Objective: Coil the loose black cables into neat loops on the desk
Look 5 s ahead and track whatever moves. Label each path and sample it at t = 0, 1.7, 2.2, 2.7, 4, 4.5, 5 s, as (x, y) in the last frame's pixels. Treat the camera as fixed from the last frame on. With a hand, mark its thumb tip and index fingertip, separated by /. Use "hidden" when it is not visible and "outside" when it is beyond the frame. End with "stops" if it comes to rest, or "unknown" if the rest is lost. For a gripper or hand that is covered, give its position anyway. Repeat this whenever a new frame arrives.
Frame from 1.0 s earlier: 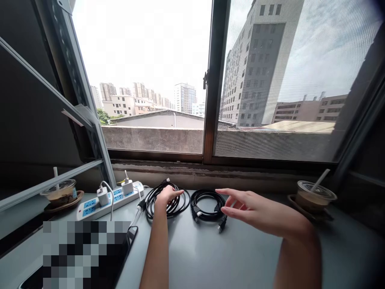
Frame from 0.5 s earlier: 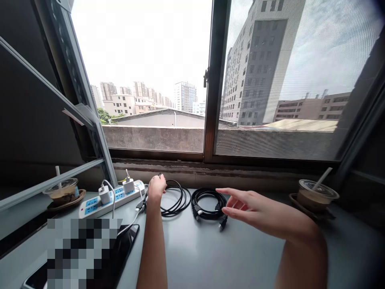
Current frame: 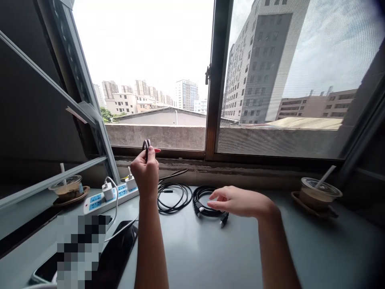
black HDMI cable: (161, 175) (200, 155) (187, 175) (180, 175) (194, 150) (190, 205) (219, 190)
left hand: (153, 145)/(161, 151) (124, 142)/(141, 150) (112, 149)/(130, 178) (106, 157)/(127, 186) (147, 145)/(151, 181) (198, 145)/(205, 188) (204, 161)/(193, 169)

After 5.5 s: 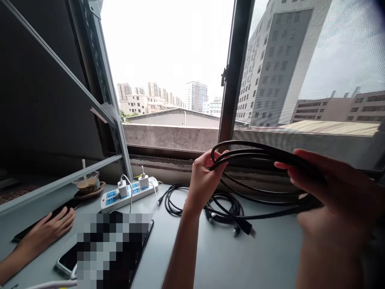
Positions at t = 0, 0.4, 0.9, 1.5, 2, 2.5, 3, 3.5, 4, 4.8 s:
black HDMI cable: (262, 181) (246, 174) (252, 176) (267, 173) (274, 165) (265, 155) (242, 153) (241, 170) (224, 171) (225, 171)
left hand: (231, 156)/(228, 162) (220, 152)/(211, 173) (219, 152)/(206, 176) (233, 160)/(230, 178) (248, 176)/(254, 212) (230, 171)/(238, 182) (216, 150)/(223, 158) (217, 151)/(222, 162) (208, 146)/(193, 175) (194, 144)/(191, 169)
right hand: (285, 165)/(303, 150) (267, 158)/(267, 148) (286, 168)/(267, 167) (312, 166)/(295, 150) (316, 175)/(304, 155) (305, 157)/(292, 148) (261, 151)/(262, 146) (256, 155)/(262, 151) (238, 160)/(242, 159) (247, 159)/(241, 150)

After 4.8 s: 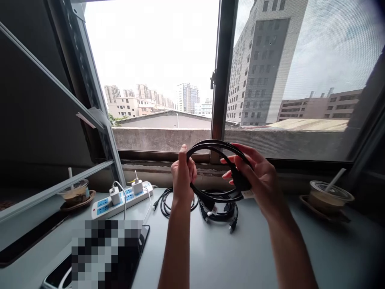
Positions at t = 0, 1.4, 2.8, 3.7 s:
black HDMI cable: (218, 171) (220, 171) (224, 175) (219, 197)
left hand: (187, 146)/(185, 171) (198, 145)/(192, 171) (207, 148)/(201, 171) (210, 191)/(208, 189)
right hand: (236, 158)/(232, 150) (232, 162)/(235, 138) (235, 158)/(231, 143) (226, 187)/(228, 187)

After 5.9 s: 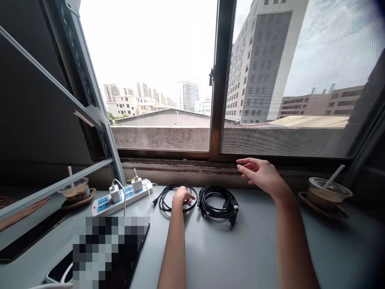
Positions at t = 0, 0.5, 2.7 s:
black HDMI cable: (180, 193) (187, 185) (208, 176)
right hand: (238, 167)/(237, 164) (207, 182)/(211, 188) (349, 192)/(288, 132)

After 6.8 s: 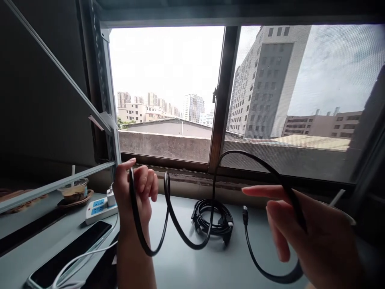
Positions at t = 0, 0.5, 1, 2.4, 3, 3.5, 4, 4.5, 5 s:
black HDMI cable: (202, 237) (207, 239) (214, 240) (223, 215) (214, 217) (206, 207) (211, 203) (179, 204) (184, 186)
left hand: (138, 159)/(136, 192) (166, 163)/(172, 187) (191, 167)/(194, 193) (187, 160)/(187, 191) (171, 157)/(186, 178) (181, 158)/(194, 172) (144, 156)/(144, 184) (152, 148)/(158, 191) (155, 148)/(162, 190)
right hand: (261, 202)/(244, 192) (282, 225)/(260, 207) (260, 209)/(248, 194) (293, 186)/(287, 179) (275, 187)/(266, 182) (246, 182)/(239, 163) unknown

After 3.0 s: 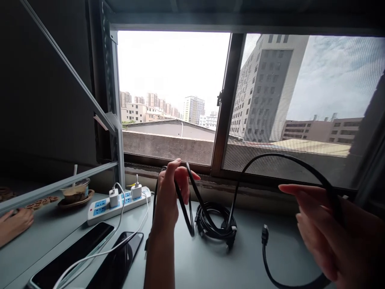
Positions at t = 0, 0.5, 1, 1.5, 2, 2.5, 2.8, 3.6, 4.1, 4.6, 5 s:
black HDMI cable: (229, 221) (218, 210) (221, 206) (191, 206) (197, 189) (218, 231) (233, 248) (229, 181) (253, 178) (252, 167) (241, 174)
left hand: (183, 159)/(197, 180) (192, 160)/(204, 175) (154, 158)/(155, 185) (166, 150)/(172, 193) (169, 150)/(175, 192) (215, 171)/(215, 219) (227, 190)/(219, 202) (214, 165)/(199, 180) (247, 189)/(248, 211) (234, 169)/(234, 181) (223, 163)/(220, 173)
right hand: (292, 193)/(279, 186) (260, 187)/(250, 167) unknown

